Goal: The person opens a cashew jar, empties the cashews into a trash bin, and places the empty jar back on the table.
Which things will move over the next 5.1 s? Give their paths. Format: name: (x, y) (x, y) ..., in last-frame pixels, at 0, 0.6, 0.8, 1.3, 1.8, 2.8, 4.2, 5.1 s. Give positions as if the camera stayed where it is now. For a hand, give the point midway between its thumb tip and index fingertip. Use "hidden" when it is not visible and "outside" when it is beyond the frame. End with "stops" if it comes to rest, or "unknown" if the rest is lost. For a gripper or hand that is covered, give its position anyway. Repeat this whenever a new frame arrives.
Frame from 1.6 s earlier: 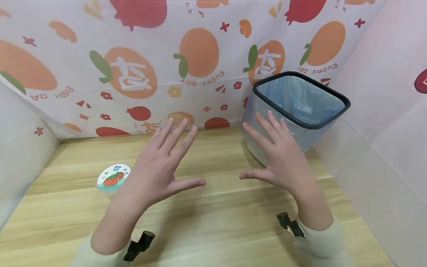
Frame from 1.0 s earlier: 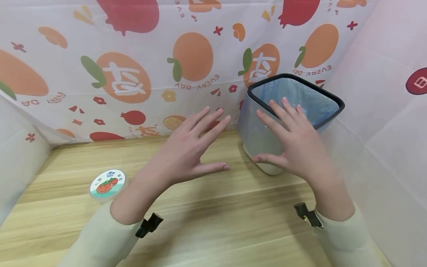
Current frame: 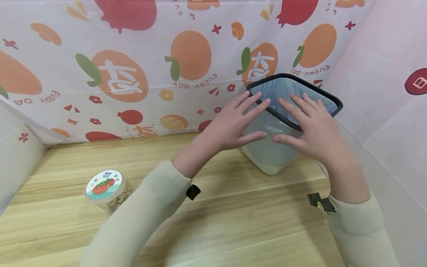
trash bin with blue liner and black rim: (286, 123) (286, 123) (286, 123) (286, 123) (284, 120) (280, 120) (259, 119) (234, 121)
left hand: (257, 119) (270, 117) (268, 114) (263, 110) (257, 101) (252, 108) (231, 114) (206, 125)
right hand: (268, 121) (275, 118) (277, 118) (278, 121) (281, 122) (284, 121) (265, 126) (245, 129)

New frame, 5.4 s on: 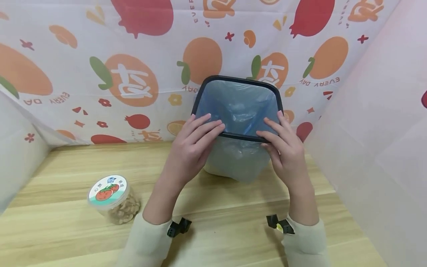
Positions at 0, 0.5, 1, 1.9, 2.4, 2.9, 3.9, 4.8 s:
trash bin with blue liner and black rim: (237, 128) (231, 128) (230, 127) (221, 129) (217, 129) (215, 130) (210, 130) (202, 131)
left hand: (208, 133) (204, 136) (197, 135) (189, 130) (186, 132) (183, 132) (180, 131) (172, 133)
right hand: (249, 138) (245, 135) (245, 137) (243, 124) (238, 127) (237, 129) (231, 128) (222, 128)

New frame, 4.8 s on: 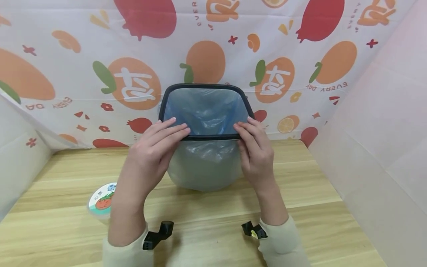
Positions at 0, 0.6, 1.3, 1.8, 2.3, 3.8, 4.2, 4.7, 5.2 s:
clear plastic cashew jar: (106, 213) (106, 213) (106, 213) (106, 213) (106, 213) (106, 213) (107, 242) (115, 236) (130, 236)
round jar lid with fruit label: (103, 200) (103, 200) (103, 200) (103, 200) (103, 200) (103, 200) (108, 215) (113, 214) (124, 216)
left hand: (173, 139) (170, 140) (168, 139) (171, 141) (162, 154) (116, 203) (118, 210) (118, 210) (129, 212)
right hand: (225, 133) (221, 133) (218, 134) (221, 137) (214, 146) (114, 214) (109, 215) (106, 216) (122, 214)

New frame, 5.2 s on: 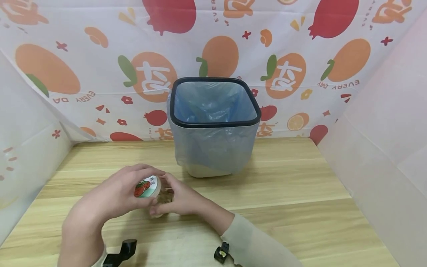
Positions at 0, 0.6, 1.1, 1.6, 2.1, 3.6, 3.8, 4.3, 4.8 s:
clear plastic cashew jar: (156, 197) (188, 195) (208, 193) (220, 186) (212, 191) (215, 176) (214, 177) (215, 174) (212, 179)
round jar lid with fruit label: (146, 188) (170, 189) (185, 188) (195, 182) (188, 183) (197, 166) (196, 167) (192, 167) (188, 172)
left hand: (147, 189) (174, 191) (183, 192) (193, 189) (194, 191) (192, 176) (190, 173) (190, 169) (190, 186)
right hand: (140, 193) (174, 192) (188, 196) (198, 190) (197, 192) (189, 188) (189, 187) (191, 185) (191, 193)

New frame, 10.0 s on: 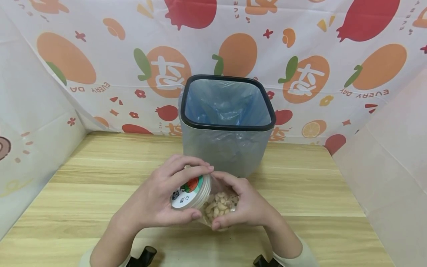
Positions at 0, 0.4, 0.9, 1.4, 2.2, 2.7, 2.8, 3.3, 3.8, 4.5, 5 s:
left hand: (198, 193) (195, 185) (197, 195) (195, 189) (195, 196) (195, 183) (195, 183) (196, 197) (196, 186) (194, 198) (195, 191)

